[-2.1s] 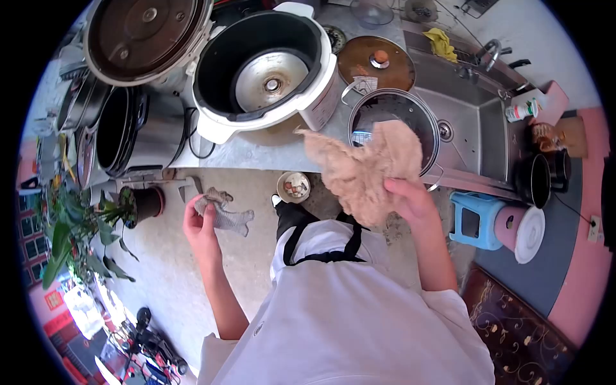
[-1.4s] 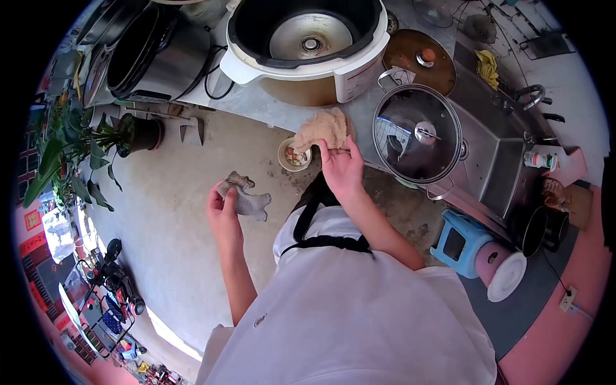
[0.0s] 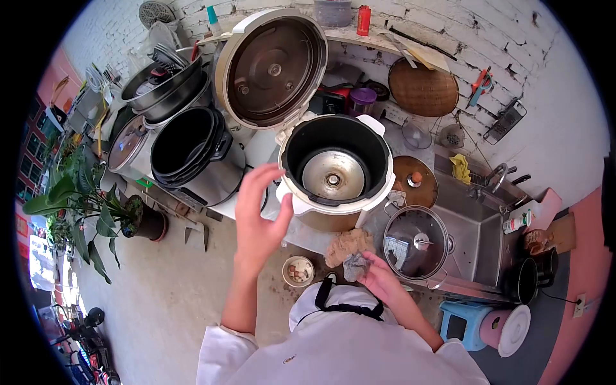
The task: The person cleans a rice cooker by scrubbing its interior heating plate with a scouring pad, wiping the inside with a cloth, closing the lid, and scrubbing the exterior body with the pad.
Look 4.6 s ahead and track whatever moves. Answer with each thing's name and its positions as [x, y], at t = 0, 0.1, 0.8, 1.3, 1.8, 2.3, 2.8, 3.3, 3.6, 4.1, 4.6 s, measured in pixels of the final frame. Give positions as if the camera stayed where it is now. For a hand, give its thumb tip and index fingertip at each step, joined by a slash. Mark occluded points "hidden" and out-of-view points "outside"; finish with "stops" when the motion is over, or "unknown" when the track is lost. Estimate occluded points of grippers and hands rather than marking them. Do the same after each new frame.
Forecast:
grey scouring pad: [355, 267] [348, 268] [366, 260] [373, 268] [373, 268] [389, 260] [393, 140] [388, 142] [399, 138] [397, 146] [402, 145]
white and gold rice cooker lid: [273, 69] [273, 69] [334, 97] [350, 143] [348, 147] [338, 149] [332, 145] [340, 138] stops
left hand: [288, 195]/[281, 172] [246, 118]/[212, 92] [308, 137]/[303, 105] [341, 191]/[348, 168] [346, 201]/[351, 175] [345, 208]/[350, 182] [324, 204]/[319, 184] [295, 232]/[273, 220] [296, 217]/[272, 201] [287, 223]/[272, 199] [291, 199]/[286, 193]
right hand: [363, 263]/[359, 254] [356, 265]/[351, 256] [375, 253]/[368, 246] [380, 266]/[376, 257] [385, 263]/[378, 255] [396, 253]/[389, 242] [374, 128]/[380, 113] [375, 157]/[381, 125] [386, 148]/[392, 123] [380, 161]/[399, 130] [383, 153]/[401, 124]

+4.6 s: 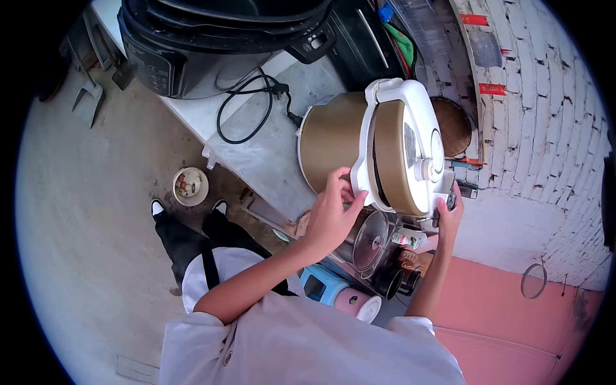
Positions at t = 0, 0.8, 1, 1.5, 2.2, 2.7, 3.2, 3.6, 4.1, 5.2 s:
grey scouring pad: [448, 202] [448, 218] [436, 233] [391, 241] [394, 258] [471, 202] [432, 163] [450, 168] [452, 161] [419, 238]
white and gold rice cooker lid: [414, 151] [414, 151] [418, 149] [400, 136] [396, 138] [393, 130] [377, 139] [389, 145] [395, 153] [386, 134]
left hand: [365, 194]/[352, 175] [412, 206]/[426, 180] [448, 215]/[467, 196] [450, 194]/[448, 177] [437, 193]/[437, 181] [438, 186]/[458, 168] [437, 188]/[431, 182] [439, 191]/[439, 179] [440, 200]/[444, 189] [443, 181]/[435, 177]
right hand: [437, 197]/[451, 181] [465, 204]/[459, 193] [452, 222]/[445, 212] [407, 226]/[401, 219] [410, 240]/[409, 225] [483, 192]/[484, 190] [453, 153]/[445, 150] [473, 158]/[468, 155] [474, 152]/[470, 150] [433, 227]/[431, 225]

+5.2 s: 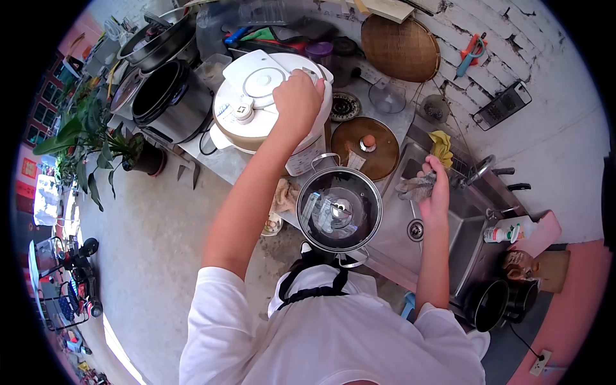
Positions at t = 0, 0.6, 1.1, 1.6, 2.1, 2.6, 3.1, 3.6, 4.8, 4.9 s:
grey scouring pad: [416, 187] [407, 194] [413, 207] [414, 212] [405, 205] [401, 206] [412, 214] [425, 232] [403, 222] [398, 222]
white and gold rice cooker lid: [268, 94] [266, 94] [267, 93] [267, 93] [267, 92] [266, 96] [264, 79] [266, 69] [269, 90] [268, 92]
left hand: [322, 80]/[301, 85] [323, 81]/[298, 86] [306, 105]/[284, 95] [303, 111]/[282, 102] [305, 110]/[282, 103] [327, 83]/[303, 87] [312, 51]/[289, 55] [305, 35]/[283, 37] [303, 91]/[274, 88] [302, 88]/[278, 83]
right hand: [433, 159]/[428, 158] [422, 166]/[417, 165] [427, 181]/[423, 181] [428, 183]/[424, 185] [419, 175]/[414, 177] [413, 178]/[408, 181] [427, 186]/[423, 187] [442, 206]/[437, 207] [419, 196]/[414, 197] [412, 194]/[407, 195]

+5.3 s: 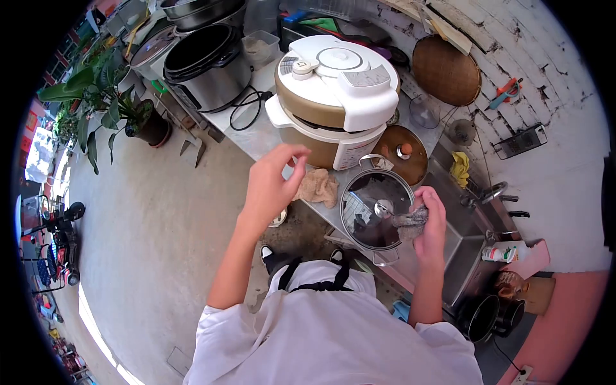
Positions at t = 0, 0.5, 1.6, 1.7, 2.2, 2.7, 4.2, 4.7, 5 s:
grey scouring pad: [410, 221] [204, 182] [242, 115] [255, 108] [244, 125] [222, 105] [323, 41] stops
left hand: [306, 160]/[307, 149] [205, 191]/[206, 183] [219, 109]/[223, 109] [220, 109]/[223, 110] [215, 120]/[218, 119] [212, 113]/[222, 101] [318, 43]/[323, 47] stops
right hand: [422, 190]/[415, 193] [200, 184]/[212, 170] [241, 117]/[259, 111] [249, 111]/[267, 105] [248, 122]/[254, 120] [224, 103]/[223, 106] [321, 37]/[334, 35] stops

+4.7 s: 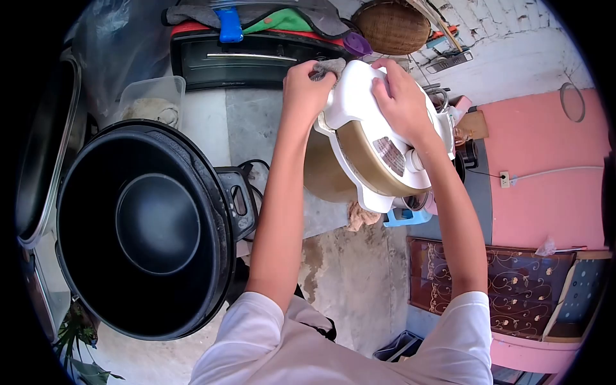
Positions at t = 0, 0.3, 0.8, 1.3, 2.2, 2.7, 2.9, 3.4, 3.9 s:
beige cloth: [362, 217] [362, 217] [362, 217] [362, 217] [477, 253] [331, 80] [357, 63] [373, 207] [376, 203]
grey scouring pad: [328, 68] [332, 63] [323, 83] [328, 69] [306, 192] [313, 205] [320, 208] [347, 247] [321, 263]
left hand: [333, 76]/[327, 74] [333, 72]/[326, 68] [328, 89]/[319, 82] [329, 76]/[326, 69] [309, 197]/[305, 184] [313, 209]/[312, 197] [319, 213]/[318, 201] [345, 250]/[346, 240] [316, 271]/[316, 259]
right hand: [377, 82]/[379, 68] [377, 83]/[380, 70] [378, 82]/[381, 68] [421, 131]/[425, 107] [510, 237]/[493, 206] [314, 80]/[323, 65] [298, 79]/[312, 75] [363, 214]/[366, 196] [377, 202]/[384, 189]

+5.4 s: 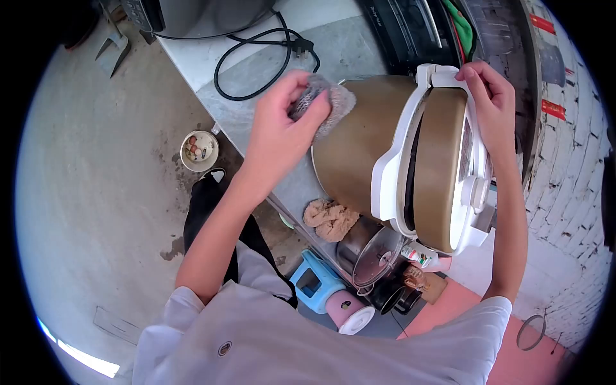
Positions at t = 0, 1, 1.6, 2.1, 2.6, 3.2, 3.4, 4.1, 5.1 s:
grey scouring pad: [323, 103] [378, 96] [408, 82] [364, 127] [343, 113] [375, 81] [352, 124] [386, 96] [331, 169]
left hand: [321, 96]/[321, 89] [376, 92]/[365, 95] [402, 87]/[387, 86] [357, 120]/[351, 115] [334, 111]/[327, 106] [363, 90]/[355, 85] [344, 123]/[333, 118] [369, 107]/[363, 100] [330, 152]/[337, 160]

